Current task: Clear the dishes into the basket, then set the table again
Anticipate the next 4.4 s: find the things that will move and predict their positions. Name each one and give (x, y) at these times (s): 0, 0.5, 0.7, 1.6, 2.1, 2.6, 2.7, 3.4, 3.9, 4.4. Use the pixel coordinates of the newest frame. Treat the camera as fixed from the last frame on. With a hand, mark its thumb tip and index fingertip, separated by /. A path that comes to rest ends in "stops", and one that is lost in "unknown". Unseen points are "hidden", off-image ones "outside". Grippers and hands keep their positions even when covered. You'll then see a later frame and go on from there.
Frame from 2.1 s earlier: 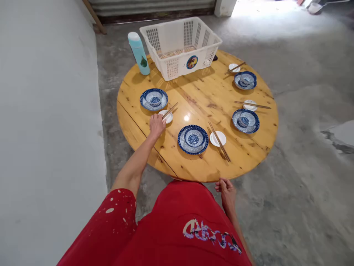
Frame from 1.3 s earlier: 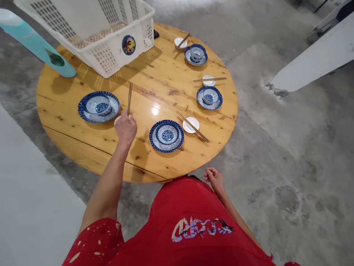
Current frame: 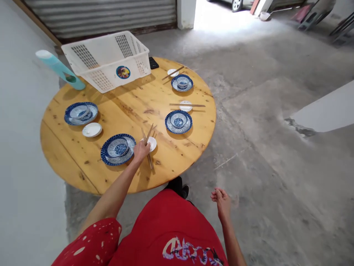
brown wooden chopsticks: (148, 135) (139, 131) (144, 131) (221, 95) (228, 87) (221, 68) (221, 65) (210, 46) (205, 48) (203, 55)
pair of brown wooden chopsticks: (148, 150) (144, 141) (144, 133) (221, 95) hidden hidden hidden hidden hidden hidden
pair of brown wooden chopsticks: (187, 105) (187, 105) (185, 105) (221, 97) hidden hidden hidden hidden hidden hidden
left hand: (149, 143)/(148, 144) (146, 136)/(148, 140) (148, 127)/(150, 132) (227, 89)/(224, 95) (240, 81)/(238, 89) (228, 58)/(231, 67) (228, 52)/(231, 61) (216, 34)/(220, 43) (206, 38)/(208, 45) (201, 49)/(203, 56)
right hand: (216, 188)/(215, 189) (206, 115)/(205, 111) (198, 108)/(198, 102) (232, 107)/(232, 112) (239, 100)/(237, 107) (235, 76)/(230, 82) (235, 72)/(229, 79) (215, 52)/(216, 56) (211, 50)/(211, 58) (186, 62)/(182, 63)

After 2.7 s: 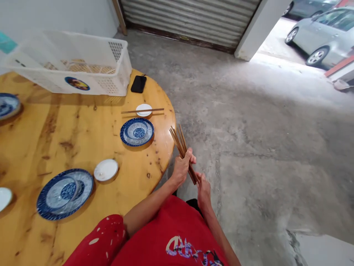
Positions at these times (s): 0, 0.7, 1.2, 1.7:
brown wooden chopsticks: (184, 152) (190, 115) (167, 120) (148, 132)
left hand: (192, 149)/(192, 162) (202, 107)/(204, 119) (176, 106)/(180, 116) (150, 121)/(159, 127)
right hand: (202, 174)/(193, 173) (200, 123)/(199, 128) (187, 121)/(183, 131) (163, 111)/(160, 107)

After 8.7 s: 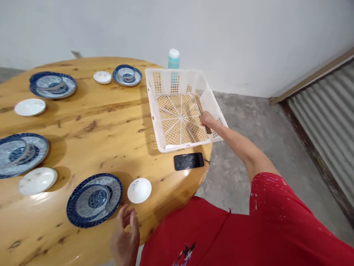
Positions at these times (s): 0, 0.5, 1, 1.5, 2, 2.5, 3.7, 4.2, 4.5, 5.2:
brown wooden chopsticks: (202, 114) (202, 120) (201, 124) (202, 125) (201, 123) (201, 123) (203, 123) (202, 123) (201, 124) (198, 126)
left hand: (135, 210)/(128, 204) (144, 207)/(140, 202) (142, 209)/(138, 204) (143, 207)/(139, 203) (143, 207)/(141, 203) (145, 207)/(142, 203) (143, 209)/(143, 205) (143, 208)/(143, 205) (144, 208)/(144, 205) (142, 226)/(144, 220)

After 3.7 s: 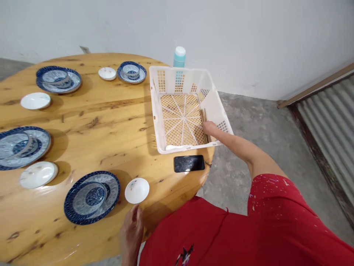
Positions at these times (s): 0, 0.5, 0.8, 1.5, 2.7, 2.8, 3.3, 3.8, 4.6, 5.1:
left hand: (139, 210)/(140, 206) (140, 210)/(140, 206) (140, 210)/(140, 206) (138, 228)/(140, 222) outside outside outside outside outside outside

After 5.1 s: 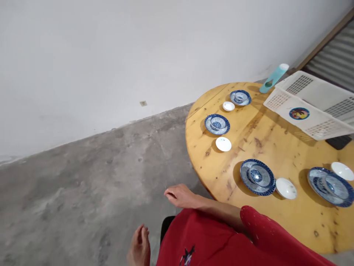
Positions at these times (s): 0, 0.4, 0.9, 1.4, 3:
right hand: (169, 197)/(165, 199) (155, 172)/(152, 172) (151, 154)/(150, 154) (178, 121)/(176, 120) (208, 105)/(207, 108)

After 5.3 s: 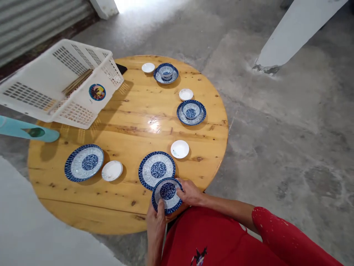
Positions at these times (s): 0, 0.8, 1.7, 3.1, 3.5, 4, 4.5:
blue and white patterned bowl: (168, 195) (206, 232) (285, 167) (193, 104) (192, 104) (191, 106) (203, 103)
blue and white patterned bowl: (191, 111) (191, 111) (191, 111) hidden hidden hidden (202, 112)
left hand: (161, 199)/(161, 194) (195, 225)/(194, 218) (269, 167)/(263, 165) (187, 111)/(182, 112) (187, 112)/(179, 113) (187, 113)/(182, 115) (197, 112)/(194, 111)
right hand: (177, 190)/(172, 186) (212, 218)/(205, 207) (277, 166)/(268, 165) (198, 102)/(193, 100) (196, 103)/(191, 100) (196, 105)/(194, 107) (207, 105)/(205, 106)

